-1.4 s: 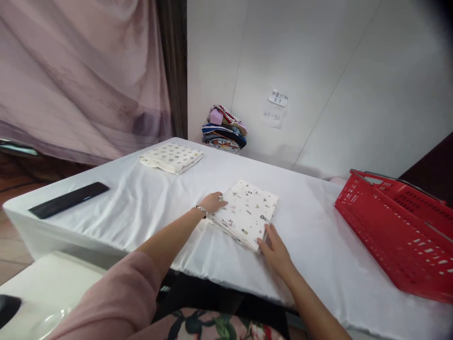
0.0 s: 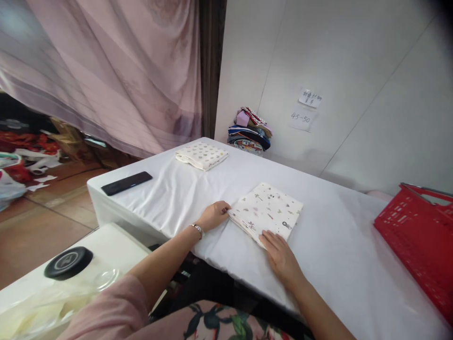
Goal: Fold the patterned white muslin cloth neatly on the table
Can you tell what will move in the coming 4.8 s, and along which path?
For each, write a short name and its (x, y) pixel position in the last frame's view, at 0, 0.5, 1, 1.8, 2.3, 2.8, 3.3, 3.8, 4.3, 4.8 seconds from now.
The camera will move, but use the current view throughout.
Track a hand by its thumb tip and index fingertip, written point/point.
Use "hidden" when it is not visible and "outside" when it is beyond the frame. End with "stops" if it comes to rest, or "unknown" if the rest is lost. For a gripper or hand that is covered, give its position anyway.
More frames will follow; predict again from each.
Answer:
left hand: (226, 214)/(230, 211) (230, 212)/(236, 210) (228, 213)/(233, 213) (232, 219)/(240, 212) (241, 217)/(249, 217) (236, 229)/(254, 221) (249, 236)/(259, 235) (222, 223)/(242, 218) (247, 228)/(250, 226) (247, 229)/(247, 233)
right hand: (272, 250)/(259, 237) (271, 250)/(260, 236) (271, 251)/(261, 236) (271, 251)/(259, 236) (262, 242)/(253, 229) (269, 227)/(265, 215) (292, 209)/(293, 209) (308, 246)/(310, 234) (292, 249)/(286, 238) (290, 246)/(280, 240)

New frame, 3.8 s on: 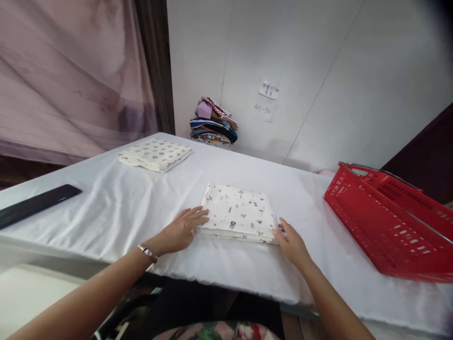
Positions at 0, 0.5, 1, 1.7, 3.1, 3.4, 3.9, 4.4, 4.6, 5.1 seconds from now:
white muslin cloth with small mixed prints: (237, 212) (238, 211) (238, 212) (238, 214) (240, 217) (238, 217) (240, 219) (254, 207) (251, 206) (256, 205)
left hand: (187, 231)/(210, 220) (215, 230)/(218, 227) (215, 232)/(216, 235) (219, 222)/(221, 221) (223, 204)/(220, 193) (206, 207)/(202, 196) (207, 216)/(200, 206) (231, 216)/(224, 205) (226, 214)/(225, 211) (228, 227)/(228, 232)
right hand: (276, 233)/(277, 220) (261, 240)/(255, 231) (259, 238)/(251, 233) (262, 229)/(256, 225) (255, 203)/(256, 196) (264, 221)/(267, 212) (269, 224)/(275, 215) (285, 208)/(289, 203) (273, 210)/(272, 204) (234, 232)/(231, 224)

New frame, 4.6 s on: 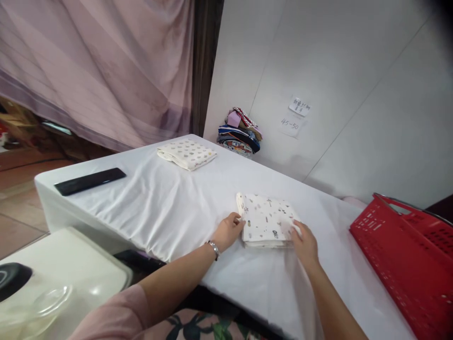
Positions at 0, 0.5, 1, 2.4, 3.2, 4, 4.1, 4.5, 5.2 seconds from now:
left hand: (243, 222)/(241, 219) (243, 237)/(243, 241) (244, 235)/(244, 240) (246, 226)/(243, 232) (245, 228)/(243, 229) (244, 227)/(246, 227) (244, 227)/(246, 227) (243, 228)/(248, 227) (245, 222)/(243, 225)
right hand: (292, 229)/(291, 222) (249, 243)/(247, 234) (256, 237)/(251, 235) (252, 241)/(248, 241) (247, 219)/(247, 225) stops

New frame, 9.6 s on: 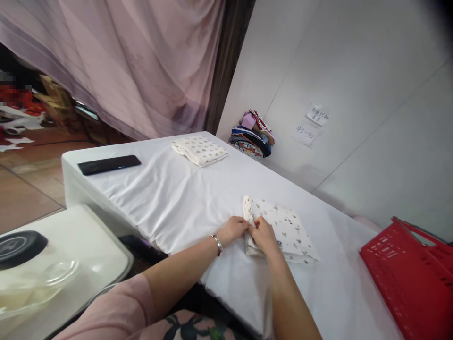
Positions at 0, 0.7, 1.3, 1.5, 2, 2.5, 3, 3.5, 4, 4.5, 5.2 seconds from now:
left hand: (246, 228)/(250, 229) (248, 226)/(248, 228) (248, 225)/(247, 228) (247, 225)/(247, 228) (247, 224)/(246, 229) (244, 223)/(245, 223) (244, 222)/(246, 223) (248, 224)/(247, 227) (245, 224)/(245, 228) (248, 226)/(247, 227) (247, 224)/(246, 220)

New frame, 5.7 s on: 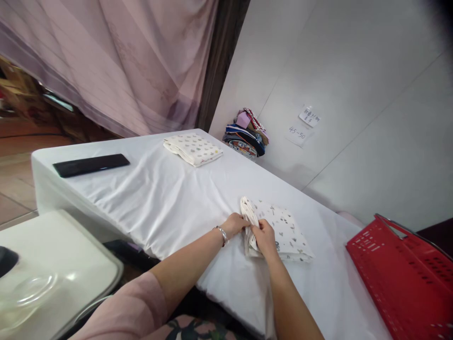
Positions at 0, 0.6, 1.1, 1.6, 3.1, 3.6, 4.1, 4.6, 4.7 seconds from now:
white muslin cloth with small mixed prints: (275, 230) (273, 229) (272, 228) (267, 229) (265, 233) (263, 230) (270, 229) stops
right hand: (254, 226)/(253, 227) (252, 229)/(252, 224) (250, 228)/(247, 225) (245, 199)/(244, 196) (242, 202)/(235, 201) (243, 195)/(240, 193) (234, 203)/(237, 196) (248, 214)/(245, 210) (255, 215)/(252, 208)

